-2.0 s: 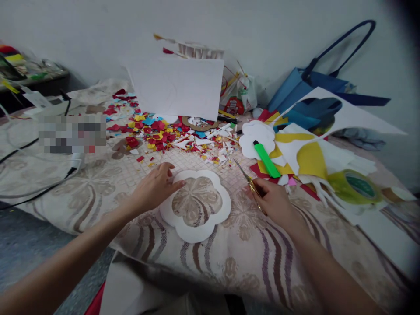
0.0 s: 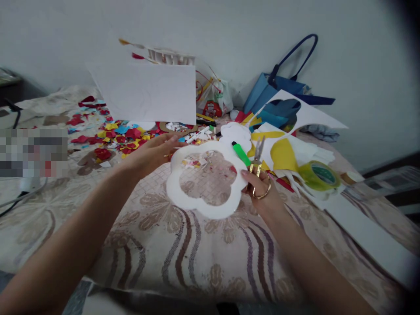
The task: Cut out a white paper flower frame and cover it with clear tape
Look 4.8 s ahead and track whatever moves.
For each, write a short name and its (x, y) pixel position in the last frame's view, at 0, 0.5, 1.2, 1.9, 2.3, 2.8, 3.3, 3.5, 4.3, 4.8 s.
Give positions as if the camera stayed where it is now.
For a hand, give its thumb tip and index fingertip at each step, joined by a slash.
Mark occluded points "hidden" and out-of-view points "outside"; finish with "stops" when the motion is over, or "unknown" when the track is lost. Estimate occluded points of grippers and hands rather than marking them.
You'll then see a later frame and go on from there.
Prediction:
white paper flower frame: (207, 178) (214, 152) (202, 146) (206, 152) (206, 152) (201, 146) (182, 137) (189, 144) (194, 152) (193, 150)
gold-handled scissors: (257, 169) (261, 168) (234, 200) (231, 203) (231, 202) (226, 206) (242, 175) (240, 177) (238, 169) (242, 167)
left hand: (184, 141)/(187, 142) (208, 176)/(207, 175) (183, 161)/(185, 159) (186, 166)/(188, 165) (185, 166)/(187, 166) (183, 163)/(186, 160) (183, 161)/(183, 159) (190, 169)/(190, 164) (200, 178)/(199, 175) (196, 176)/(194, 170)
right hand: (241, 172)/(243, 175) (242, 169)/(244, 172) (231, 209)/(238, 214) (226, 210)/(239, 216) (226, 210)/(242, 215) (220, 214)/(238, 216) (234, 182)/(236, 184) (231, 177)/(239, 184) (234, 174)/(238, 177) (235, 173)/(243, 174)

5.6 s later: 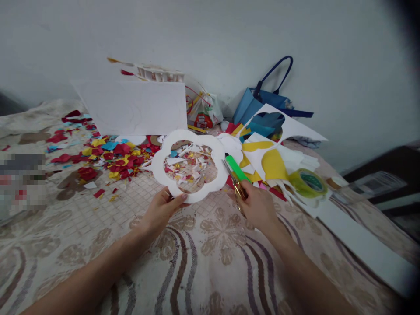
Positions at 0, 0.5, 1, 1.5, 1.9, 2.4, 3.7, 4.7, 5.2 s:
white paper flower frame: (189, 166) (190, 166) (188, 165) (189, 165) (189, 165) (181, 175) (170, 218) stops
gold-handled scissors: (237, 185) (237, 185) (236, 184) (238, 185) (243, 185) (243, 186) (226, 200) (229, 206) (229, 206)
left hand: (189, 194)/(187, 189) (189, 194)/(187, 188) (188, 193)/(185, 187) (189, 193)/(186, 187) (189, 191)/(186, 187) (177, 200)/(177, 195) (204, 175)/(200, 180) (193, 172)/(193, 174) (192, 169)/(193, 172)
right hand: (231, 191)/(238, 194) (232, 191)/(239, 195) (232, 192)/(239, 196) (232, 189)/(241, 196) (235, 185)/(241, 198) (236, 187)/(241, 198) (222, 208)/(233, 207) (227, 210)/(236, 215) (225, 210)/(235, 215)

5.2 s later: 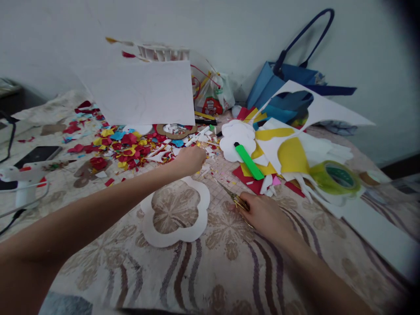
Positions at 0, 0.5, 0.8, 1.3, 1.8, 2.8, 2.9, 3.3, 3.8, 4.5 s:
white paper flower frame: (175, 209) (175, 209) (175, 209) (175, 209) (175, 209) (175, 209) (175, 209) (175, 209) (176, 208) (202, 163)
gold-handled scissors: (237, 200) (238, 196) (239, 178) (224, 167) (222, 168) (225, 168) (231, 165) (214, 179) (219, 177) (251, 158)
left hand: (199, 160)/(200, 163) (202, 164)/(203, 166) (202, 165)/(205, 167) (205, 166)/(206, 170) (204, 168)/(207, 171) (159, 164)/(158, 165) (145, 174)/(145, 172) (141, 199)/(139, 184) (146, 195)/(138, 176) (164, 154)/(171, 158)
right hand: (233, 204)/(243, 209) (232, 200)/(242, 205) (227, 184)/(230, 186) (219, 175)/(217, 171) (217, 177)/(215, 173) (218, 173)/(219, 172) (222, 171)/(222, 169) (211, 187)/(212, 187) (209, 183)/(213, 184) (238, 164)/(244, 167)

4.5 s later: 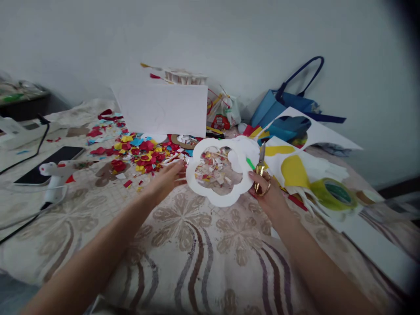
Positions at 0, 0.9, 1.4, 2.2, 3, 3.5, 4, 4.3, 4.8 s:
white paper flower frame: (219, 171) (211, 165) (197, 154) (199, 159) (197, 162) (197, 159) stops
gold-handled scissors: (261, 170) (258, 171) (240, 180) (234, 176) (236, 177) (245, 172) (242, 175) stops
left hand: (185, 161)/(189, 164) (194, 182)/(193, 182) (193, 179)/(192, 179) (203, 188)/(201, 184) stops
right hand: (249, 173)/(253, 177) (253, 171)/(249, 180) (229, 185)/(233, 188) (229, 184)/(232, 185) (231, 180)/(235, 187) (242, 173)/(242, 185) (237, 180)/(241, 183) (238, 180)/(241, 183) (239, 178)/(242, 187)

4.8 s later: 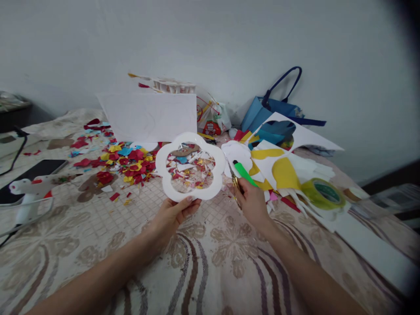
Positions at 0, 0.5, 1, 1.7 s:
white paper flower frame: (190, 167) (195, 168) (200, 171) (200, 173)
gold-handled scissors: (235, 182) (248, 178) (247, 181) (245, 181)
right hand: (231, 184)/(235, 193) (241, 179)/(248, 189) (245, 188)/(255, 193) (243, 187)/(250, 192)

